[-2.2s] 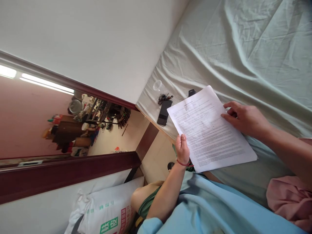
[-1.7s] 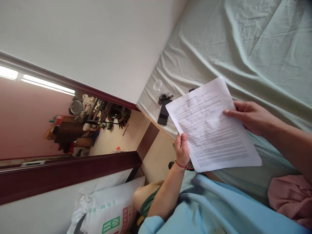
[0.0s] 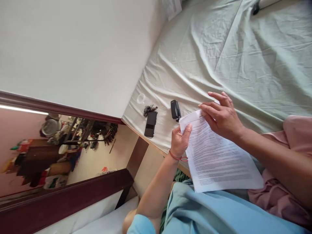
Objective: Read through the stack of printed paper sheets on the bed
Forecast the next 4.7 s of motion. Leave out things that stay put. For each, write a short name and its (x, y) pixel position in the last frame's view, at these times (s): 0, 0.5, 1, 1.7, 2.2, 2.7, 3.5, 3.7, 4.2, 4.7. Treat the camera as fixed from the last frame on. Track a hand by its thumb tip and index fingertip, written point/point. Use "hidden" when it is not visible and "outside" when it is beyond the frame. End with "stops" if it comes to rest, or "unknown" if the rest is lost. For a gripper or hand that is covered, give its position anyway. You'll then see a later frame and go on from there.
stack of printed paper sheets: (217, 152) (208, 152) (206, 145) (220, 148) (220, 148) (222, 146) (222, 145) (222, 144) (223, 144) (206, 125)
left hand: (191, 125)/(194, 123) (180, 124)/(185, 127) (174, 123)/(181, 124) (168, 122)/(169, 116) (176, 118)/(182, 116) (175, 119)/(184, 117) (175, 117)/(177, 108) (175, 118)/(177, 108) (175, 117)/(176, 107) (166, 125)/(173, 121)
right hand: (204, 112)/(194, 109) (208, 110)/(207, 112) (219, 90)/(207, 97) (207, 120)/(210, 123) (208, 121)/(210, 125) (209, 120)/(212, 124) (209, 120)/(212, 124) (208, 119)/(211, 123) (210, 119)/(212, 124) (209, 108)/(210, 112)

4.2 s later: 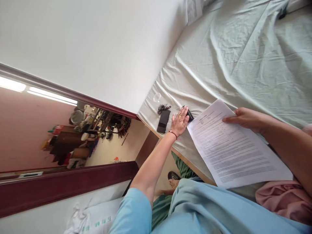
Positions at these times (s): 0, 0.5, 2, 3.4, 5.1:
stack of printed paper sheets: (233, 146) (217, 125) (206, 128) (204, 127) (206, 130)
left hand: (187, 117)/(189, 107) (179, 122)/(185, 119) (186, 144)/(190, 147) (185, 142)/(190, 143) (185, 142)/(189, 143)
right hand: (222, 120)/(224, 125) (222, 109)/(223, 113) (220, 109)/(222, 111) (221, 109)/(222, 110) (232, 138)/(229, 142)

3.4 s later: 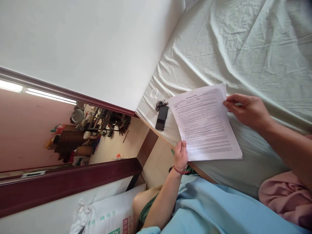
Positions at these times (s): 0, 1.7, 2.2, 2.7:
right hand: (223, 104)/(223, 105) (236, 137)/(232, 140) (226, 100)/(228, 101) (223, 107)/(223, 109)

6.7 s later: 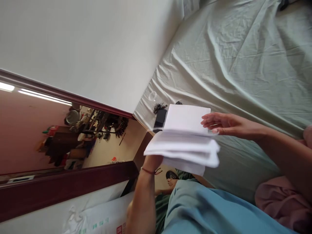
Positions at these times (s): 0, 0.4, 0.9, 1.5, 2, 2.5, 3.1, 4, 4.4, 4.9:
stack of printed paper sheets: hidden (174, 129) (207, 125) (207, 134) (224, 151) (225, 155) (214, 140) (212, 137) (214, 138) (225, 149)
right hand: (214, 133)/(201, 121) (215, 110)/(209, 112) (215, 114)/(215, 114) (211, 120)/(208, 125) (215, 112)/(207, 108) (217, 111)/(212, 116) (214, 116)/(213, 114) (213, 116)/(217, 115) (215, 117)/(217, 117) (219, 118)/(219, 121)

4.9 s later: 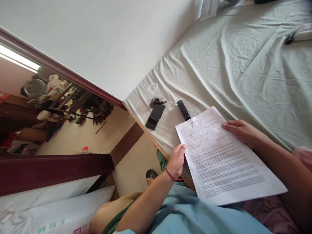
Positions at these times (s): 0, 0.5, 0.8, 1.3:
stack of printed paper sheets: (222, 158) (220, 147) (217, 142) (222, 141)
left hand: (189, 143)/(191, 147) (188, 136)/(185, 143) (189, 134)/(185, 142) (180, 121)/(183, 115)
right hand: (220, 126)/(219, 129) (221, 122)/(221, 125) (226, 123)/(225, 126) (229, 122)/(228, 126)

